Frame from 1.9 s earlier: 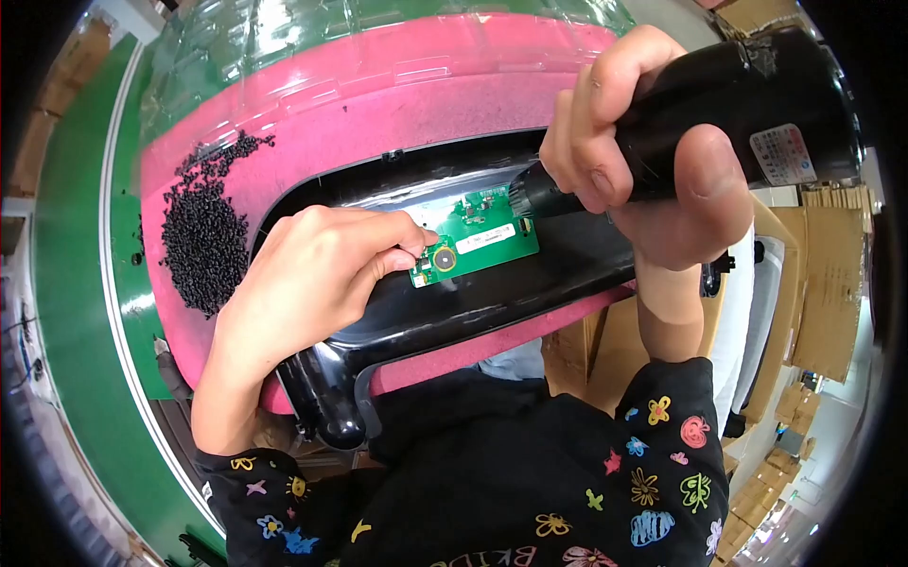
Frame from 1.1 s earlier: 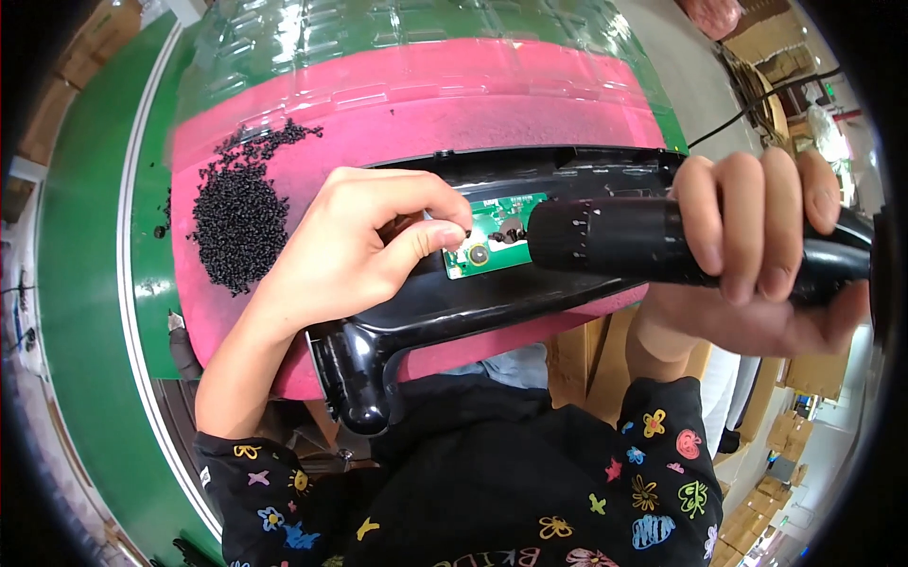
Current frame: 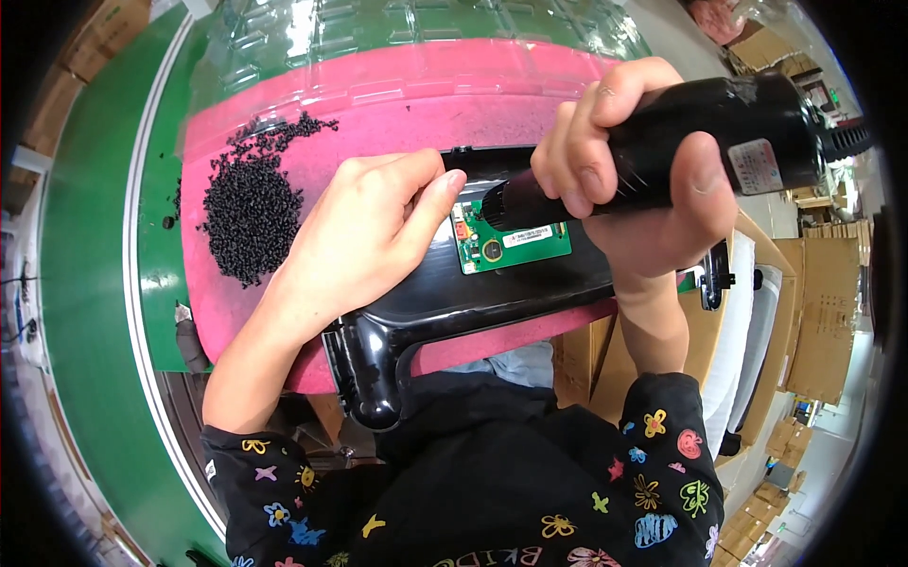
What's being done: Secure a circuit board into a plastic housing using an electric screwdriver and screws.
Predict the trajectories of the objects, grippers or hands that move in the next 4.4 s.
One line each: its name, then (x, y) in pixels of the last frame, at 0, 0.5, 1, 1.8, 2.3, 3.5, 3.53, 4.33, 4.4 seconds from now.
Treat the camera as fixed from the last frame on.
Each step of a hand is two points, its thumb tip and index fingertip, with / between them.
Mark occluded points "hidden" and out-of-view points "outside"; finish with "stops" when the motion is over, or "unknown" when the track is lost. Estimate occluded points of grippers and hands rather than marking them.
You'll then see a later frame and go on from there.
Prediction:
black electric screwdriver: (660, 149) (609, 93) (606, 92) (683, 206) (665, 209) (639, 203) (634, 199) (674, 263) (681, 252)
left hand: (454, 181)/(422, 192) (450, 195)/(436, 196) (453, 201)/(446, 199) (472, 240)/(471, 224) (464, 225)/(483, 205) (458, 236)/(467, 217) (458, 233)/(465, 215) (450, 237)/(457, 219) (450, 230)/(457, 212)
right hand: (734, 151)/(603, 94) (561, 114)/(486, 89) (606, 155)/(487, 125) (842, 293)/(781, 160) (792, 271)/(629, 157) (674, 291)/(531, 178) (672, 292)/(529, 178) (747, 388)/(608, 201) (776, 392)/(635, 194)

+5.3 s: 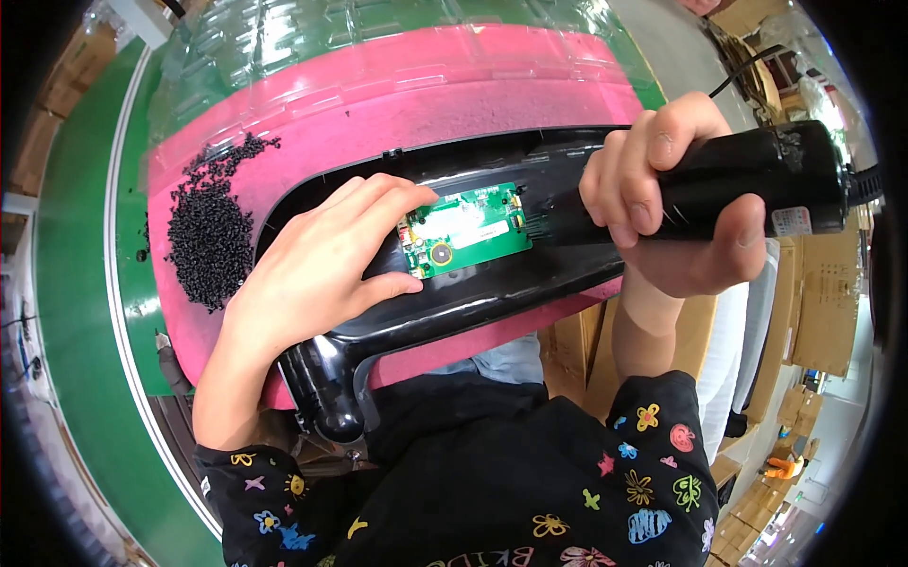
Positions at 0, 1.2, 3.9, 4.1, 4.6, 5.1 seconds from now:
black electric screwdriver: (688, 191) (656, 128) (579, 68) stops
black plastic housing: hidden hidden (813, 315) (712, 261) (511, 262) (495, 267)
left hand: (407, 287)/(431, 197) (364, 189)/(358, 144) (354, 121)/(377, 129) (395, 114)/(408, 112) (370, 212)/(367, 167) (375, 219)/(358, 208)
right hand: (775, 220)/(656, 139) (721, 72)/(652, 69) (847, 344)/(842, 329) (785, 332)/(778, 321) (599, 182)/(591, 168) outside

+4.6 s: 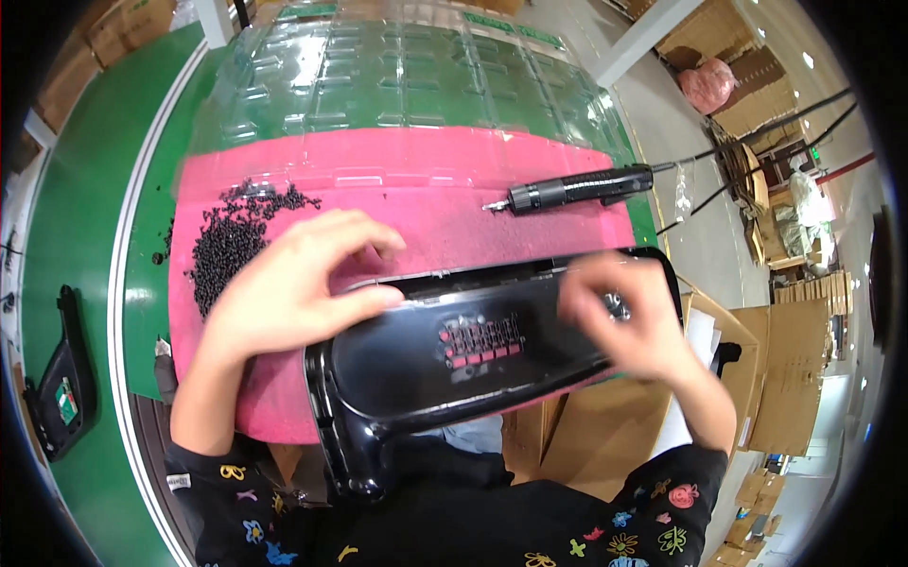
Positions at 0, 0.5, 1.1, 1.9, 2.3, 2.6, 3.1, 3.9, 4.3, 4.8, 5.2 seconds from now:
black electric screwdriver: (577, 189) (577, 189) (577, 189) (577, 189) (577, 189) (577, 189) (577, 189) (577, 189) (577, 189) (577, 175) (593, 159)
black plastic housing: (490, 347) (476, 350) (471, 335) stops
green circuit board: hidden (491, 24) (463, 29) (472, 403) (473, 389) (482, 332) (476, 316) (463, 318) (445, 331) stops
left hand: (389, 291)/(393, 253) (386, 292)/(375, 281) (385, 258)/(381, 217) (400, 409)/(434, 347) (407, 414)/(433, 348) (405, 373)/(432, 301) (395, 361)/(425, 288) (411, 357)/(430, 288) (402, 315)/(400, 268) (320, 203)/(320, 190) (312, 200)/(312, 187)
right hand: (572, 295)/(568, 282) (516, 62)/(510, 46) (509, 51)/(484, 27) (520, 426)/(526, 361) (524, 416)/(528, 360) (524, 356)/(524, 299) (519, 346)/(518, 289) (523, 347)/(520, 292) (569, 294)/(590, 219) (638, 141)/(636, 143) (616, 132)/(599, 112)

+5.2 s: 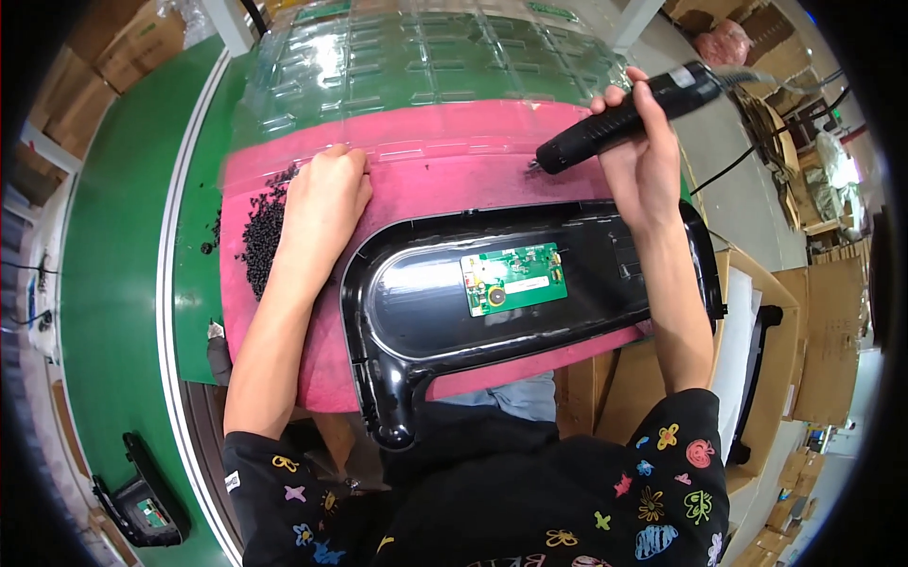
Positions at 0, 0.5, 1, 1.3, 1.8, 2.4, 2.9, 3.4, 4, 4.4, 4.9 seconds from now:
black electric screwdriver: (627, 118) (659, 221) (659, 255) (666, 274) (685, 217) (678, 209) (672, 199) (761, 231) (704, 232) (663, 268) (666, 276)
left hand: (358, 179)/(357, 167) (469, 244)/(477, 232) (463, 264)/(464, 248) (474, 273)/(480, 252) (461, 280)/(476, 262) (442, 291)/(474, 276) (435, 293)/(470, 278) (433, 285)/(466, 275) (455, 295)/(474, 264) (483, 302)/(503, 261) (486, 318)/(502, 282)
right hand: (645, 87)/(626, 72) (769, 218)/(721, 128) (776, 326)/(763, 208) (759, 355)/(756, 237) (663, 209)/(657, 175) (654, 209)/(636, 169) (638, 212)/(615, 169) (736, 203)/(737, 187) (738, 206)/(728, 190) (755, 269)/(731, 207) (771, 300)/(747, 222)

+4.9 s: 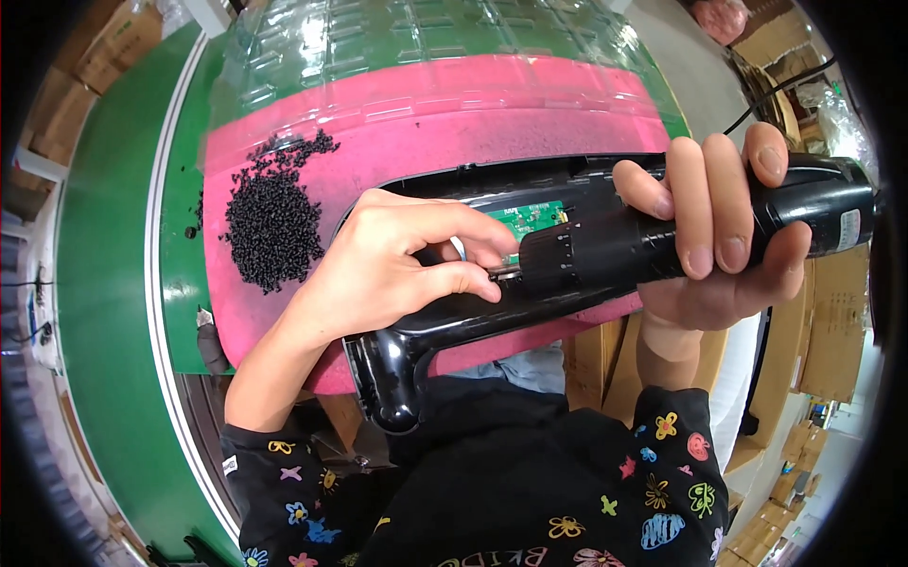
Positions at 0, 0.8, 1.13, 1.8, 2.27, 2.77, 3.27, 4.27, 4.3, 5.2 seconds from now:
black electric screwdriver: (688, 230) (670, 155) (649, 152) (636, 158) (664, 192) (674, 212) (662, 237) (691, 244) (697, 250) (704, 227)
left hand: (489, 282)/(504, 241) (411, 173)/(422, 168) (454, 186)/(422, 200) (454, 220)/(452, 213) (460, 245)/(455, 228) (475, 239)/(481, 224) (464, 230)/(460, 223) (490, 264)/(484, 246) (493, 267)/(490, 244) (466, 269)/(476, 241)
right hand: (808, 256)/(779, 167) (628, 127)/(603, 82) (585, 136)/(571, 97) (513, 176)/(523, 119) (658, 187)/(609, 120) (679, 244)/(627, 149) (573, 284)/(567, 199) (802, 304)/(775, 206) (802, 306)/(775, 211) (650, 256)/(654, 190)

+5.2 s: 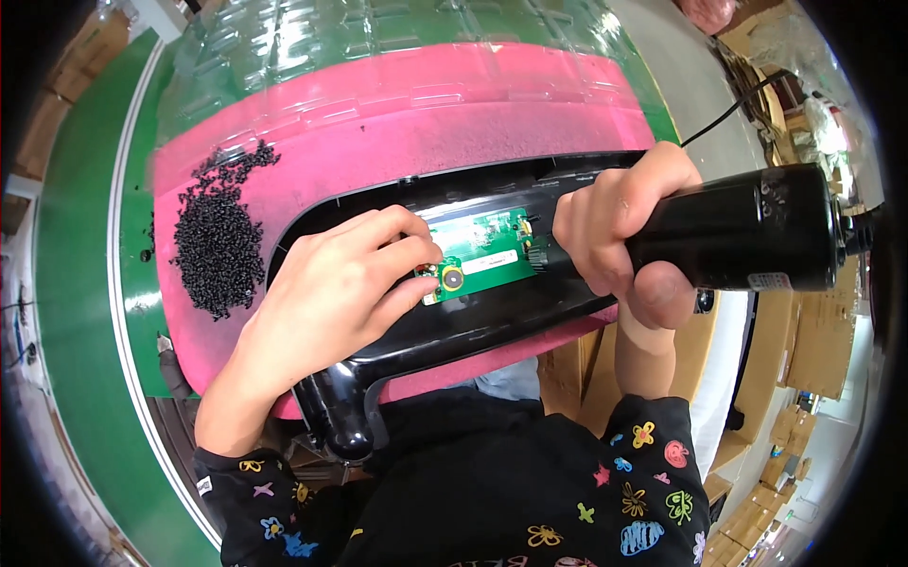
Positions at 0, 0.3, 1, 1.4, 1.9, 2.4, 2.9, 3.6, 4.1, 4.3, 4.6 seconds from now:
black electric screwdriver: (688, 234) (674, 233) (619, 104) stops
black plastic housing: (485, 276) (485, 276) (513, 279) (548, 315) (620, 261) (72, 479) (65, 451) (60, 425) stops
green circuit board: (480, 252) (480, 252) (494, 279) (505, 336) (484, 412) (83, 508) (71, 473) (63, 437) stops
black plastic housing: hidden hidden hidden hidden hidden hidden hidden (840, 442) hidden (798, 466) (582, 350)
left hand: (417, 289)/(427, 258) (385, 228)/(395, 190) (400, 237)/(378, 225) (425, 311)/(408, 298) (251, 442)/(221, 434) (113, 519)/(105, 498) (36, 353)/(31, 344) (486, 318)/(507, 322) (711, 498)/(786, 457) (531, 415)/(520, 325) (401, 374)/(327, 294)

